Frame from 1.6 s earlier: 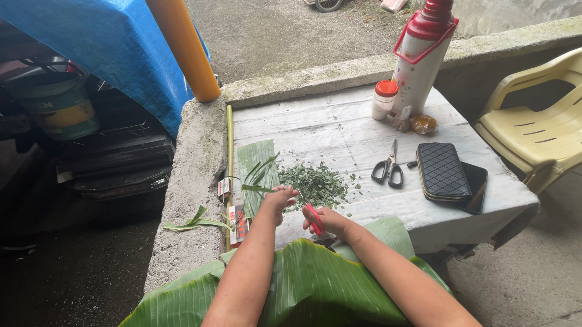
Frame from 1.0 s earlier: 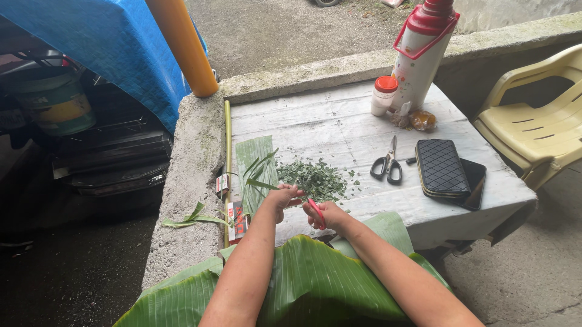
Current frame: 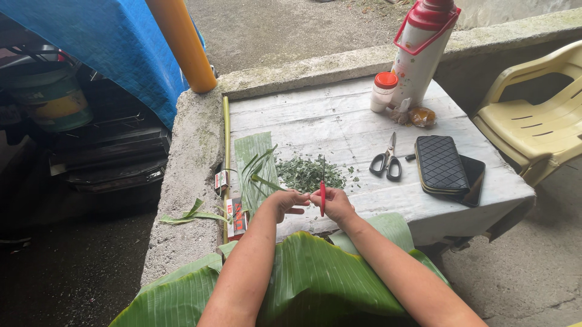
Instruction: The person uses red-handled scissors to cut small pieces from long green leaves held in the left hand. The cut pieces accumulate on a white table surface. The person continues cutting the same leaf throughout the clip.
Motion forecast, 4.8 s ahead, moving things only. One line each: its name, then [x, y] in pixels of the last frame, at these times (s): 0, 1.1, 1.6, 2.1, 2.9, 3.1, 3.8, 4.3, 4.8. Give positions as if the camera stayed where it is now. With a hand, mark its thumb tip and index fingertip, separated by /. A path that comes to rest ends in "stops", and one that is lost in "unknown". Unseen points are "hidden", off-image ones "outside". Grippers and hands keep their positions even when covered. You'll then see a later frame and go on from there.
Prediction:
red-handled scissors: [323, 191] [315, 198] [308, 205] [311, 200] [313, 200] [323, 192] [323, 192] [310, 201] [311, 203]
narrow green leaf strip: [272, 185] [262, 183] [258, 184] [267, 183] stops
left hand: [311, 194]/[304, 194] [294, 180]/[293, 181] [288, 179]/[288, 179] [300, 184]/[300, 186] [304, 186]/[304, 188] [308, 192]/[303, 193] [300, 184]/[298, 186] stops
right hand: [311, 197]/[313, 198] [306, 198]/[309, 211] [301, 205]/[307, 220] [307, 199]/[310, 217] [305, 200]/[310, 215] [311, 196]/[314, 200] [311, 193]/[314, 204] [306, 198]/[309, 217] [306, 199]/[311, 218]

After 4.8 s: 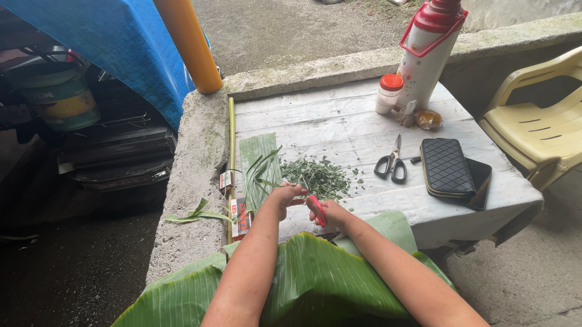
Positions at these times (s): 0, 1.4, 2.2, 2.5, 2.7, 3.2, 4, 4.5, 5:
red-handled scissors: [315, 203] [329, 193] [315, 205] [317, 206] [316, 204] [320, 200] [327, 192] [315, 204] [316, 202]
left hand: [301, 186]/[299, 187] [311, 194]/[310, 196] [300, 187]/[298, 188] [301, 187]/[299, 187] [299, 186]/[298, 188] [304, 188]/[305, 192] [305, 191]/[302, 192] [303, 188]/[299, 187] [299, 183]/[297, 184]
right hand: [310, 200]/[314, 219] [316, 199]/[318, 201] [308, 203]/[313, 221] [308, 203]/[315, 220] [309, 202]/[316, 219] [311, 199]/[313, 213] [315, 196]/[317, 203] [311, 199]/[314, 219] [310, 200]/[315, 218]

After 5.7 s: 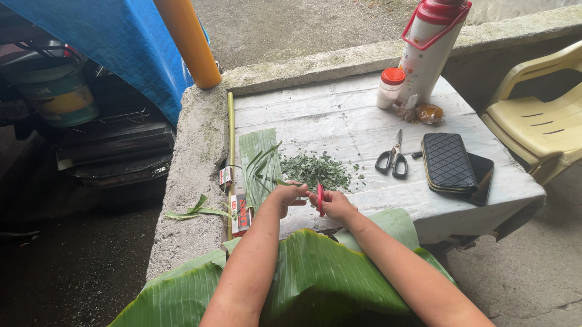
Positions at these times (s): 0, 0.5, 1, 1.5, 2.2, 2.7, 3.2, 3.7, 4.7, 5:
red-handled scissors: [320, 193] [328, 187] [315, 199] [316, 200] [327, 189] [331, 186] [316, 200] [319, 199] [317, 201] [322, 197]
left hand: [308, 185]/[306, 187] [308, 185]/[307, 187] [301, 180]/[300, 183] [302, 181]/[301, 184] [313, 187]/[309, 192] [310, 188]/[307, 189] [301, 179]/[300, 181] [299, 178]/[298, 180] [303, 184]/[303, 184] [305, 184]/[304, 185]
right hand: [309, 197]/[312, 204] [317, 192]/[318, 196] [310, 196]/[314, 215] [311, 196]/[316, 215] [314, 194]/[318, 194] [319, 192]/[320, 193] [310, 198]/[314, 216] [311, 198]/[316, 214] [310, 197]/[316, 216] [312, 196]/[316, 209]

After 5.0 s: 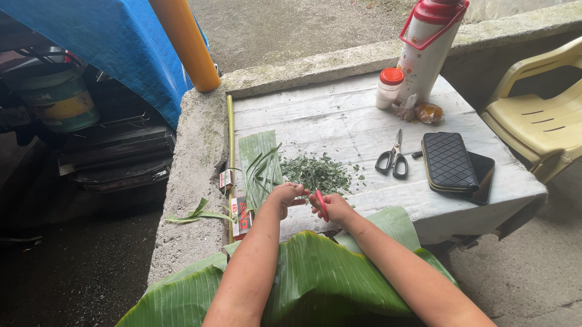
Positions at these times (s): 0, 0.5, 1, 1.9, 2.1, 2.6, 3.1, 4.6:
red-handled scissors: [320, 199] [329, 188] [315, 201] [315, 204] [318, 199] [328, 189] [322, 197] [313, 202]
narrow green leaf strip: [293, 184] [300, 189] [289, 181] [294, 184] [296, 185] [304, 191] [291, 182] [295, 186]
left hand: [304, 186]/[303, 187] [309, 191]/[307, 193] [297, 181]/[296, 183] [304, 185]/[304, 187] [306, 185]/[305, 188] [314, 191]/[307, 195] [300, 184]/[296, 183] [301, 185]/[301, 188]
right hand: [310, 198]/[315, 211] [315, 193]/[319, 196] [308, 200]/[313, 217] [308, 201]/[315, 218] [309, 199]/[314, 212] [315, 195]/[317, 194] [312, 194]/[314, 207] [306, 202]/[313, 217]

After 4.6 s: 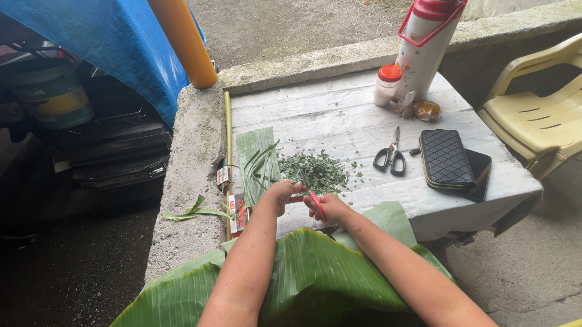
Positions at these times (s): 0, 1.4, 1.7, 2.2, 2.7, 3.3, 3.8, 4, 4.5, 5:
left hand: [302, 183]/[302, 185] [297, 182]/[297, 184] [298, 184]/[300, 187] [301, 186]/[302, 188] [307, 194]/[305, 193] [298, 180]/[296, 180] stops
right hand: [306, 200]/[313, 215] [305, 203]/[313, 219] [305, 203]/[315, 219] [307, 200]/[314, 217] [311, 196]/[313, 198] [308, 197]/[312, 211] [306, 198]/[313, 214] [309, 197]/[314, 212] [308, 197]/[315, 214] [306, 198]/[313, 218]

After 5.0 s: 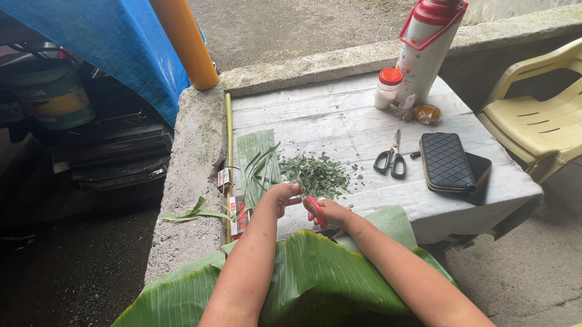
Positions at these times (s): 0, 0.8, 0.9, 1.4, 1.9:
left hand: [299, 184]/[302, 187] [300, 188]/[300, 192] [300, 189]/[300, 191] [287, 177]/[285, 180] [264, 193]/[260, 190]

